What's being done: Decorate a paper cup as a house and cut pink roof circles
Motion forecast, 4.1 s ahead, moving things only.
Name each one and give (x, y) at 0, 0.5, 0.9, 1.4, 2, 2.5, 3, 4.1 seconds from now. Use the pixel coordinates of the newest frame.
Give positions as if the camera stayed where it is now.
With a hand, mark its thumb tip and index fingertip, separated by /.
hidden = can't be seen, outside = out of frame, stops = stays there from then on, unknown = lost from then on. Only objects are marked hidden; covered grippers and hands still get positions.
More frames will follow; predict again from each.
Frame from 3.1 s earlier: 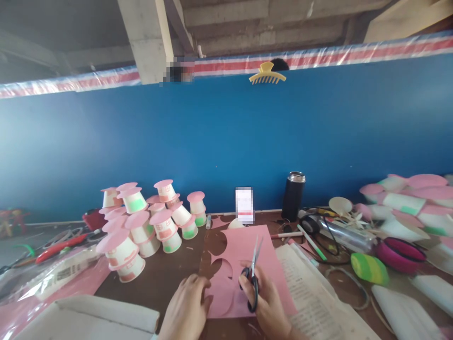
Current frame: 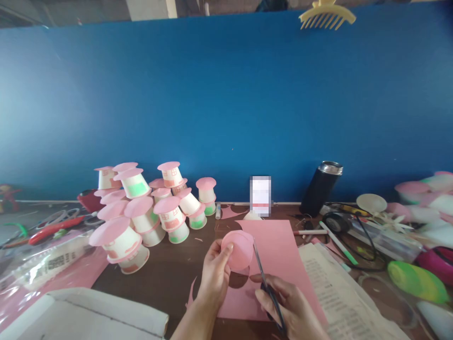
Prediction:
pink paper circle: (238, 250) (241, 252) (243, 254) (245, 256) (245, 254) (244, 254) (243, 253) (241, 251)
left hand: (231, 242)/(229, 247) (234, 243)/(232, 248) (235, 244)/(234, 248) (247, 253)/(249, 246) (248, 255)/(244, 238) (246, 253)/(246, 240) (245, 254)/(247, 244) (242, 251)/(243, 244)
right hand: (255, 286)/(251, 281) (255, 286)/(252, 280) (256, 284)/(252, 280) (257, 284)/(261, 299) (258, 283)/(253, 276) stops

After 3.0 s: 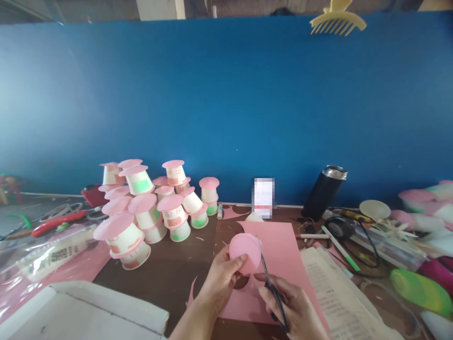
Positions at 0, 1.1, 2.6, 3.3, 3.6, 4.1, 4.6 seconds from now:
left hand: (248, 254)/(249, 245) (245, 251)/(245, 245) (240, 247)/(238, 245) (240, 247)/(237, 247) (244, 247)/(245, 249) (249, 254)/(246, 257) (249, 255)/(245, 260)

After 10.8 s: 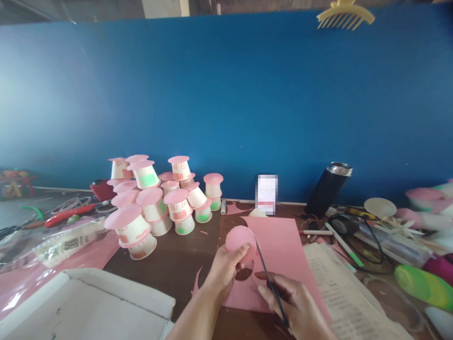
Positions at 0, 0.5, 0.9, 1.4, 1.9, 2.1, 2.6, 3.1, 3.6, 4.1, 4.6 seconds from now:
right hand: (257, 286)/(253, 276) (258, 287)/(253, 274) (259, 286)/(254, 276) (258, 285)/(255, 276) (259, 285)/(255, 278) (258, 286)/(255, 278) (259, 286)/(255, 278) (260, 286)/(256, 277) (258, 286)/(255, 278) (262, 279)/(257, 275) (263, 278)/(259, 276)

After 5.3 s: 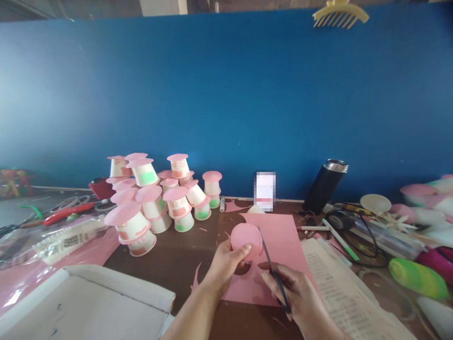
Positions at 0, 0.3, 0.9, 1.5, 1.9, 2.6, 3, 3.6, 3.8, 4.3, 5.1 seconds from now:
left hand: (251, 243)/(250, 249) (251, 243)/(249, 249) (249, 241)/(244, 248) (249, 240)/(242, 247) (249, 239)/(242, 246) (247, 237)/(241, 244) (245, 235)/(240, 243) (246, 236)/(240, 240) (246, 237)/(238, 242) (249, 239)/(245, 242) (250, 240)/(244, 244)
right hand: (261, 270)/(257, 273) (262, 270)/(258, 276) (262, 272)/(257, 270) (261, 275)/(256, 270) (261, 278)/(256, 268) (259, 279)/(256, 274) (259, 279)/(258, 278) (256, 281)/(254, 276) (257, 277)/(252, 274) stops

